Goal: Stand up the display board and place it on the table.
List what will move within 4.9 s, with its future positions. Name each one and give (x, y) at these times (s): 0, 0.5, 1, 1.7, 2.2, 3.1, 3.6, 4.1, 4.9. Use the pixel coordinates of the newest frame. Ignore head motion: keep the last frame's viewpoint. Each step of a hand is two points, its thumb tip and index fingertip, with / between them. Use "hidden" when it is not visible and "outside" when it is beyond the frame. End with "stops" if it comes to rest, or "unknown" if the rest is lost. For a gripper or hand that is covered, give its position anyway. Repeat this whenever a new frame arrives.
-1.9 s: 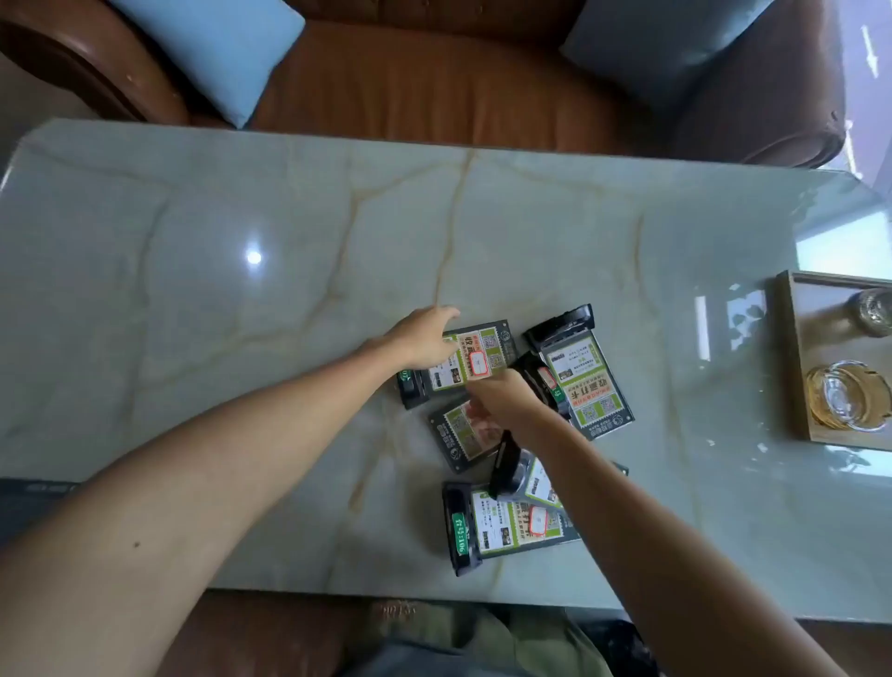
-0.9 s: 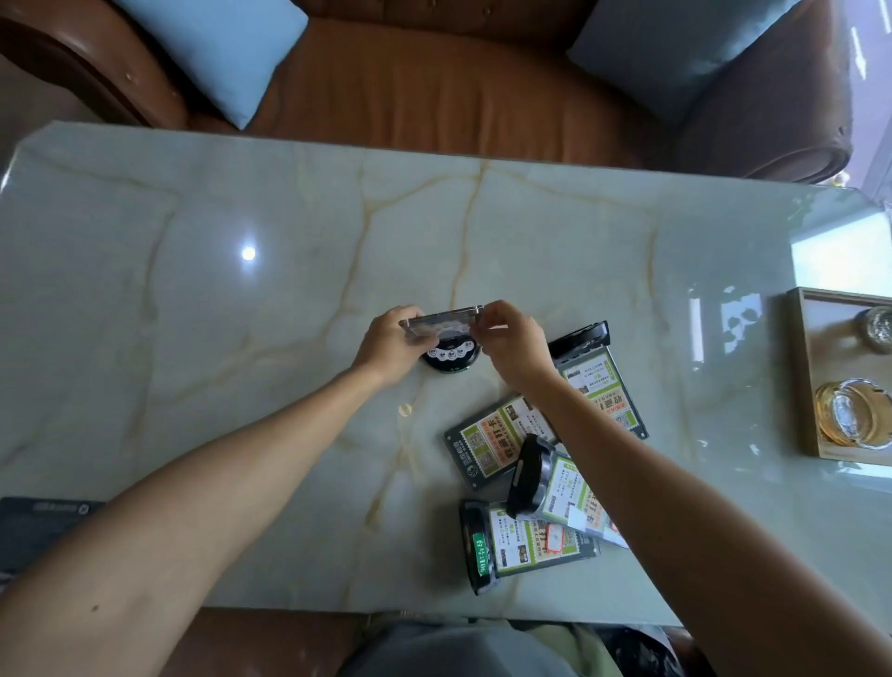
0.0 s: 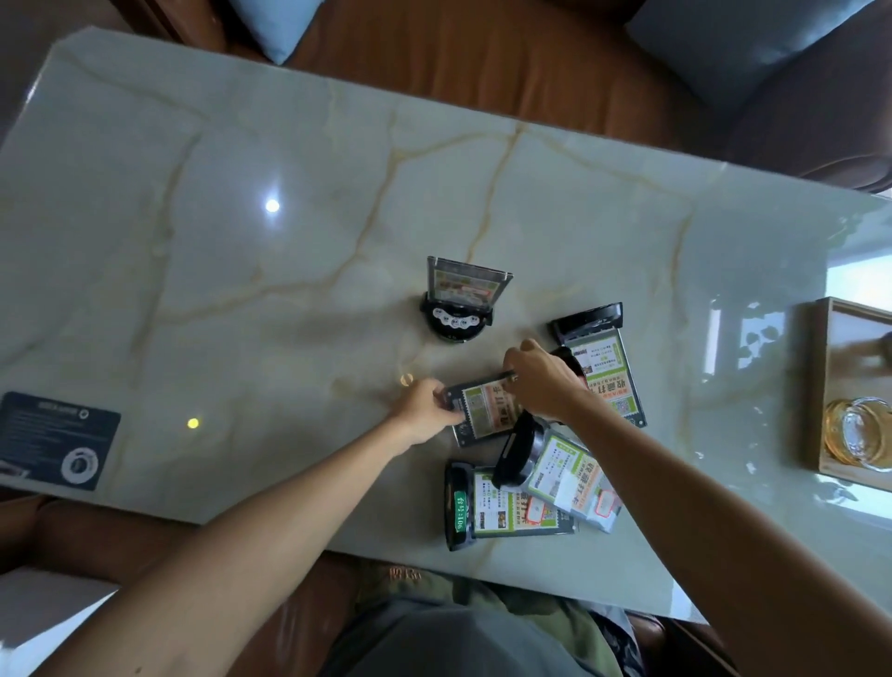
acrylic display board with black base: (499, 402) (492, 344) (489, 369) (483, 362) stops
acrylic display board with black base: (602, 366) (602, 366) (602, 366) (609, 372) (607, 365) (652, 308) (645, 301) stops
acrylic display board with black base: (557, 472) (557, 472) (557, 472) (557, 472) (557, 472) (557, 472) (569, 473) (536, 458) (648, 364)
left hand: (462, 421)/(451, 412) (459, 336)/(457, 332) (507, 359)/(504, 343) (637, 382)/(625, 376) (624, 385)/(613, 369) (661, 279)/(644, 307) (613, 467)/(617, 435) (564, 463)/(578, 452) (631, 347)/(631, 338)
right hand: (514, 378)/(510, 367) (511, 327)/(516, 320) (516, 360)/(511, 356) (639, 401)/(652, 389) (637, 400)/(643, 399) (706, 325)/(683, 323) (614, 514)/(613, 523) (608, 481)/(609, 478) (690, 359)/(698, 355)

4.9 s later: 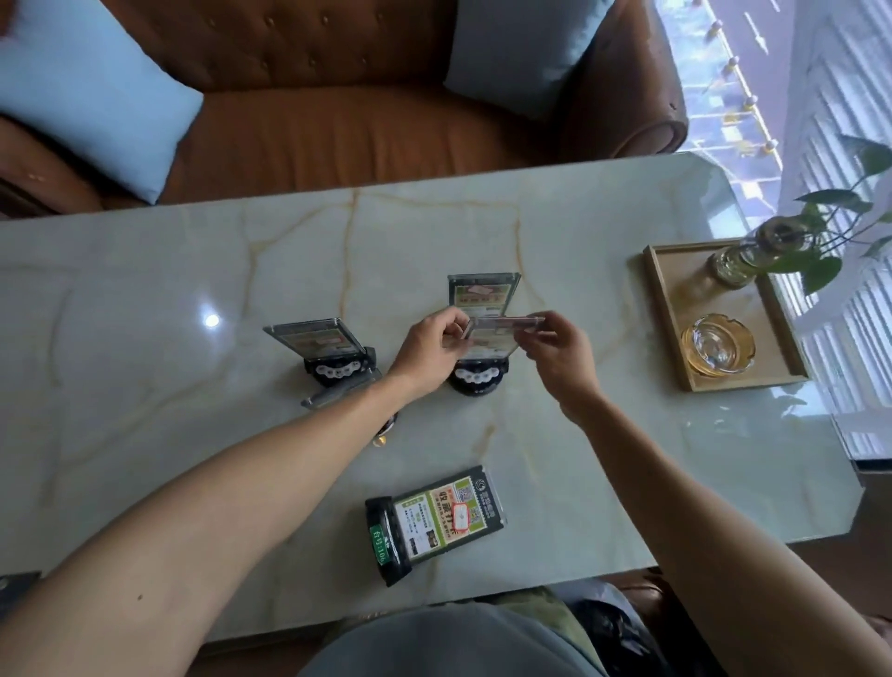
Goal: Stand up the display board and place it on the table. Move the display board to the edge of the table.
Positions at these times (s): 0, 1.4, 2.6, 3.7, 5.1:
acrylic display board with black base: (482, 296) (482, 296) (482, 296) (478, 303) (658, 139)
acrylic display board with black base: (486, 352) (472, 353) (472, 353) (509, 352) (697, 153)
acrylic display board with black base: (433, 521) (427, 514) (449, 432) stops
left hand: (470, 343)/(467, 335) (428, 493)/(429, 483) (449, 395)/(461, 381) (482, 290)/(476, 292) (673, 109)/(673, 109)
right hand: (518, 336)/(520, 330) (450, 527)/(451, 525) (505, 428)/(499, 413) (547, 324)/(537, 322) (772, 100)/(758, 99)

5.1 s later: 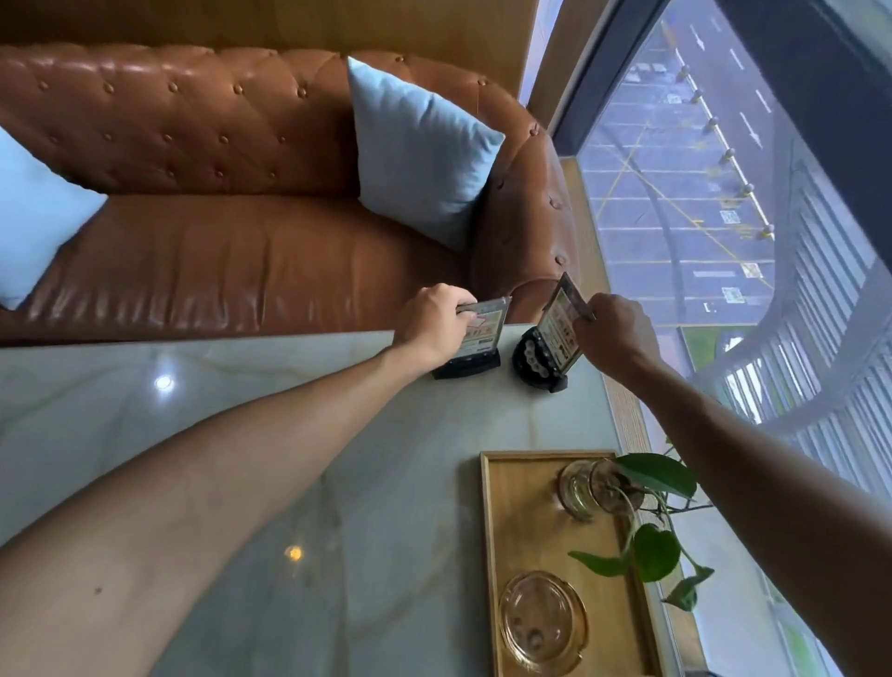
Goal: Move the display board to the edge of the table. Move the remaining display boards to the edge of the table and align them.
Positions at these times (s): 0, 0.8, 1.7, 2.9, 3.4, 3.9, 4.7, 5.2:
acrylic display board with black base: outside outside outside (293, 422) (380, 338) (393, 345) stops
acrylic display board with black base: outside outside outside (205, 505) (294, 362) (312, 355) stops
left hand: (474, 316)/(478, 313) (273, 398)/(278, 369) outside (138, 513)/(146, 492) (260, 346)/(268, 339) (275, 332)/(285, 319) outside outside
right hand: (593, 317)/(585, 308) (383, 347)/(412, 296) outside (291, 406)/(301, 427) (389, 318)/(395, 337) (395, 328)/(401, 336) outside outside

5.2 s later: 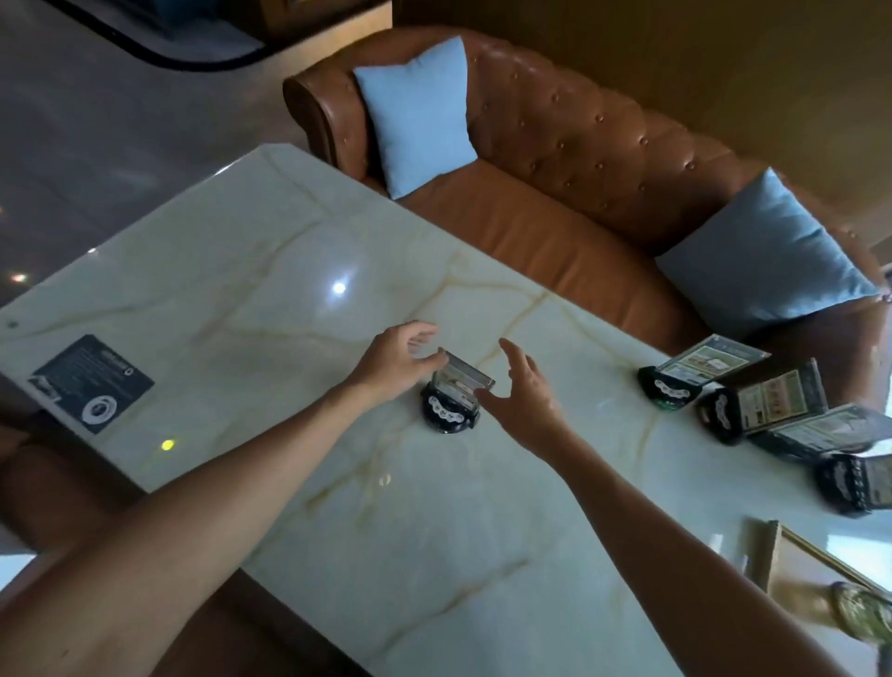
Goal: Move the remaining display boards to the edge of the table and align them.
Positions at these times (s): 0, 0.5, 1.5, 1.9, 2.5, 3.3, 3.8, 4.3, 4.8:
acrylic display board with black base: (454, 391) (470, 387) (631, 335) (639, 332) (646, 324) stops
acrylic display board with black base: (825, 431) (825, 431) (825, 431) (825, 431) (825, 431) (846, 437) (888, 449) outside outside
acrylic display board with black base: (860, 482) (860, 482) (860, 482) (860, 482) (860, 482) (891, 477) outside outside outside
left hand: (448, 358)/(438, 331) (466, 364)/(463, 356) (633, 312)/(632, 306) (645, 315)/(633, 292) (866, 362)/(863, 351) (879, 424)/(885, 418) outside outside outside
right hand: (477, 391)/(502, 342) (516, 370)/(500, 366) (686, 326)/(674, 319) (699, 338)/(694, 307) outside outside outside outside outside

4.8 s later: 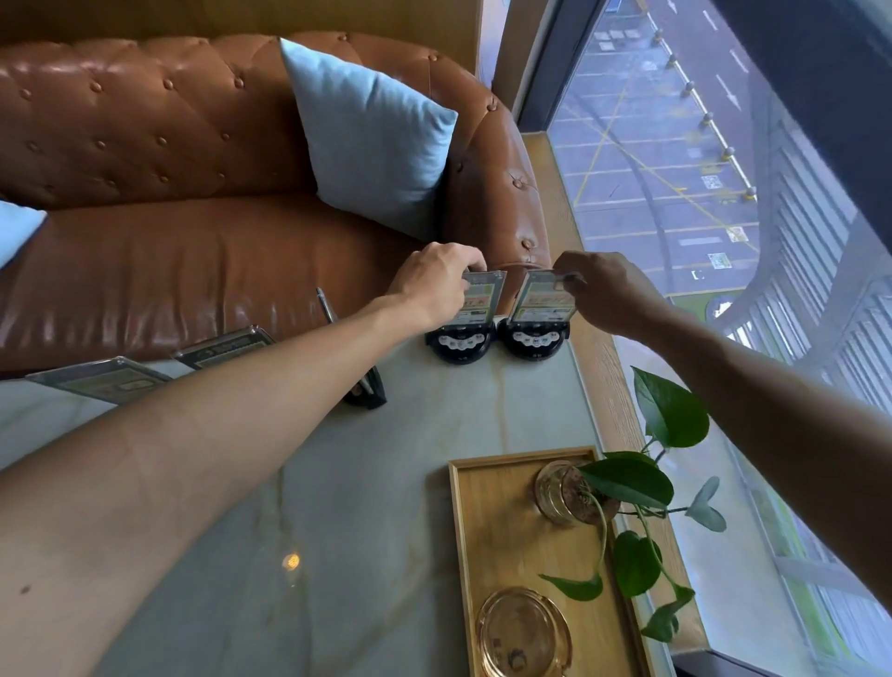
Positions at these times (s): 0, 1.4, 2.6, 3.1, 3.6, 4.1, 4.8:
acrylic display board with black base: (348, 356) (348, 356) (348, 356) (361, 331) (379, 329) (381, 328) (381, 336)
acrylic display board with black base: (467, 315) (467, 312) (413, 318) stops
acrylic display board with black base: (539, 313) (535, 307) (558, 295) stops
acrylic display board with black base: (227, 349) (227, 349) (227, 349) (227, 349) (227, 349) (227, 349) (238, 377)
left hand: (464, 283)/(483, 275) (458, 280)/(479, 269) (303, 311)/(328, 308) (307, 299)/(321, 287) (329, 295)/(343, 285) (329, 298)/(343, 289) (250, 363)/(255, 325)
right hand: (577, 276)/(553, 272) (568, 269)/(548, 264) (332, 354)/(347, 341) (356, 285)/(366, 284) (378, 281)/(384, 280) (388, 286)/(386, 285) (321, 293)/(326, 261)

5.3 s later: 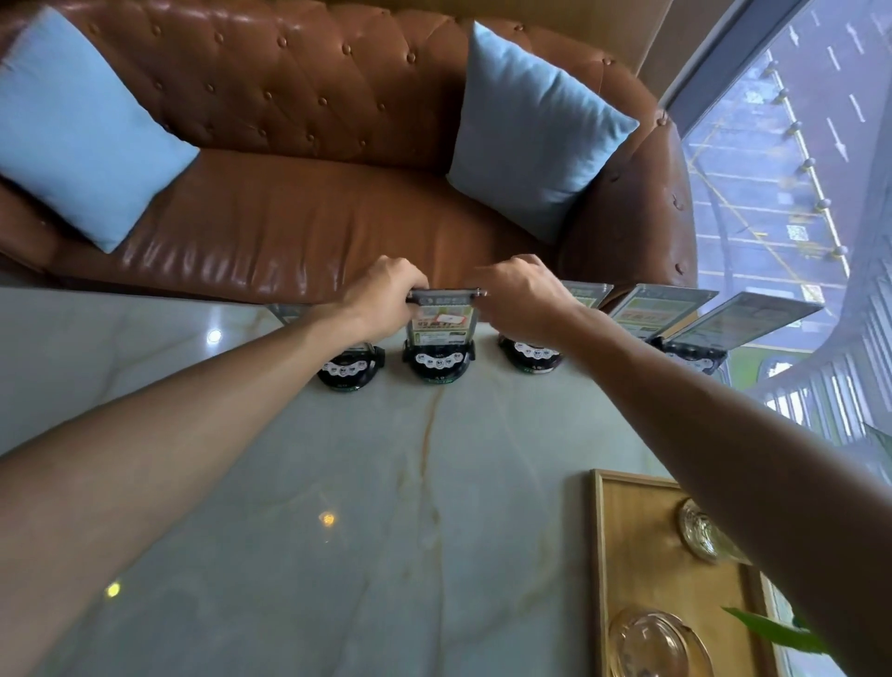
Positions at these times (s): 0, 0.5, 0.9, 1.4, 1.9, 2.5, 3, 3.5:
acrylic display board with black base: (339, 356) (339, 356) (339, 356) (339, 356) (339, 356) (324, 317) (352, 311) (358, 311)
acrylic display board with black base: (442, 334) (468, 320) (467, 319) (467, 319) (453, 330) stops
left hand: (419, 308)/(426, 303) (445, 292)/(460, 289) (442, 289)/(454, 287) (442, 290)/(456, 289) (363, 316)/(355, 281) (319, 294)/(318, 290) (345, 287)/(352, 280) (349, 287)/(356, 282)
right hand: (480, 294)/(471, 300) (507, 283)/(502, 288) (504, 277)/(493, 278) (509, 284)/(498, 286) (404, 287)/(412, 265) (364, 280)/(360, 284) (391, 278)/(389, 279) (398, 277)/(391, 281)

